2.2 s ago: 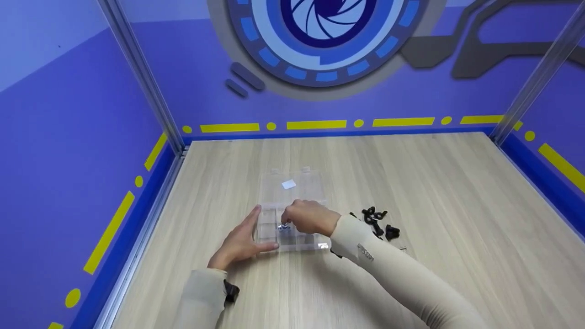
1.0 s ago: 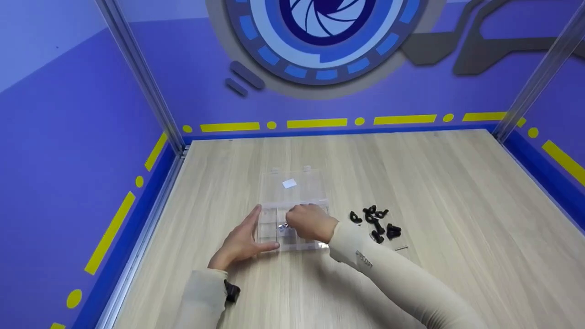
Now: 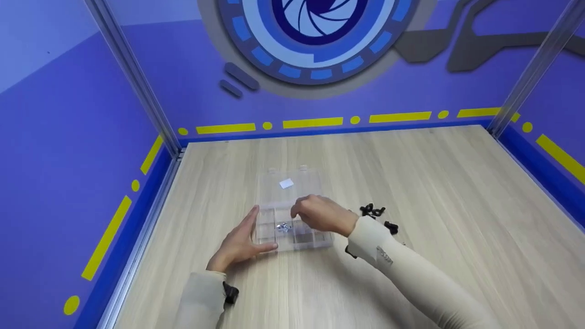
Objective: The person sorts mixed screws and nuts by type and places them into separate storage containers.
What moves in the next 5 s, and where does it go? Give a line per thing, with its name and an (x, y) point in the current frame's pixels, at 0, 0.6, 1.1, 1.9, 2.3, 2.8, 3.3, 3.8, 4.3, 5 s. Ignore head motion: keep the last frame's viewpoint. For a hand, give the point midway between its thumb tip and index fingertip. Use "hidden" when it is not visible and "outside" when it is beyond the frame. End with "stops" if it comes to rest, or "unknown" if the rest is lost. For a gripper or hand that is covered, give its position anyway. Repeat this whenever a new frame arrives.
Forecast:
black wing nut: (378, 212) hidden hidden (379, 210) (380, 211) (377, 209) (351, 192) (324, 190) (302, 197) (270, 209)
right hand: (300, 218) (350, 203) (371, 209) (382, 215) (383, 216) (382, 209) (358, 198) (331, 195) (308, 198) (278, 214)

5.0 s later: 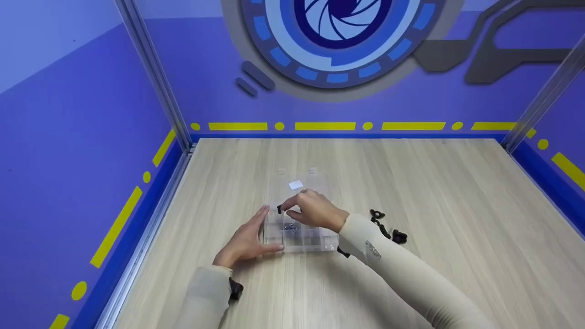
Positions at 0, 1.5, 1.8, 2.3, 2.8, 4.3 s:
black wing nut: hidden hidden hidden hidden (374, 213) (387, 209)
right hand: (287, 215) (281, 219) (302, 209) (353, 207) (377, 215) (386, 215)

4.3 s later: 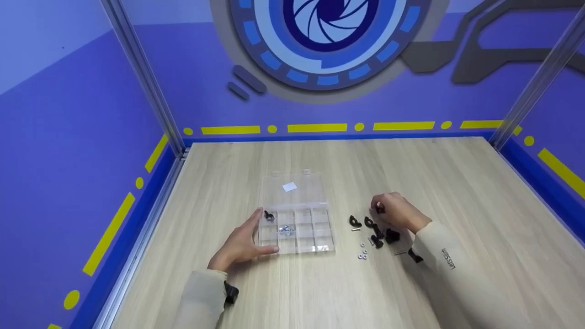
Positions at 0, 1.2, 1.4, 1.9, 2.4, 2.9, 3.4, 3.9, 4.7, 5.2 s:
black wing nut: (379, 208) (319, 192) (309, 194) (295, 201) (281, 205) (270, 214) (269, 216) hidden hidden hidden
right hand: (379, 214) (321, 196) (310, 199) (294, 208) (285, 211) (275, 216) (275, 219) (273, 221) (293, 211) (328, 207)

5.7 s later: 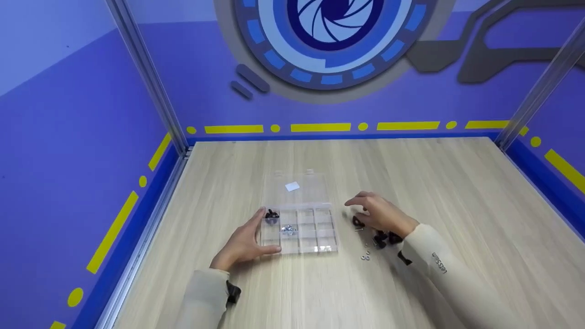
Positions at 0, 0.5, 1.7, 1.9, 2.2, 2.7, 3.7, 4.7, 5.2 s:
black wing nut: hidden (372, 220) (375, 218) (373, 215) (362, 204) (334, 197) (284, 205) (269, 214) (271, 215)
right hand: (354, 212) (365, 224) (374, 225) (372, 219) (361, 210) (334, 202) (287, 209) (274, 217) (277, 218)

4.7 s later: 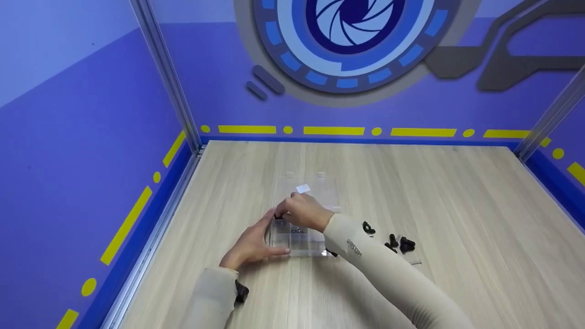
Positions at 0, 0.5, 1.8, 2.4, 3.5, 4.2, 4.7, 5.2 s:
black wing nut: (368, 228) (368, 228) (368, 228) (368, 228) (389, 222) (400, 219) (395, 211) (369, 199)
right hand: (284, 218) (287, 220) (322, 209) (355, 217) (385, 225) (397, 226) (392, 214) (366, 204)

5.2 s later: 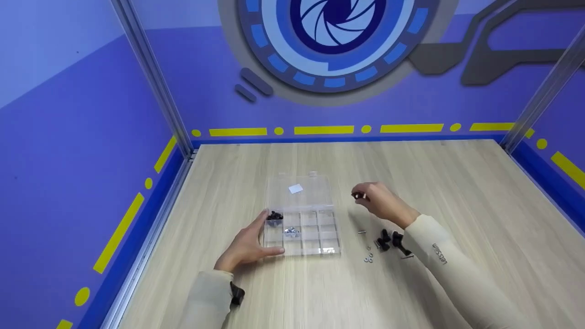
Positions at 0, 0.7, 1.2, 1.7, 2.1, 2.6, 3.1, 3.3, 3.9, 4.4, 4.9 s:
black wing nut: (359, 196) (325, 190) (304, 194) (287, 202) (278, 208) (274, 214) (271, 215) (271, 216) hidden hidden hidden
right hand: (357, 201) (325, 196) (306, 200) (289, 206) (281, 212) (278, 216) (276, 218) (275, 218) (276, 219) (279, 218) (301, 209)

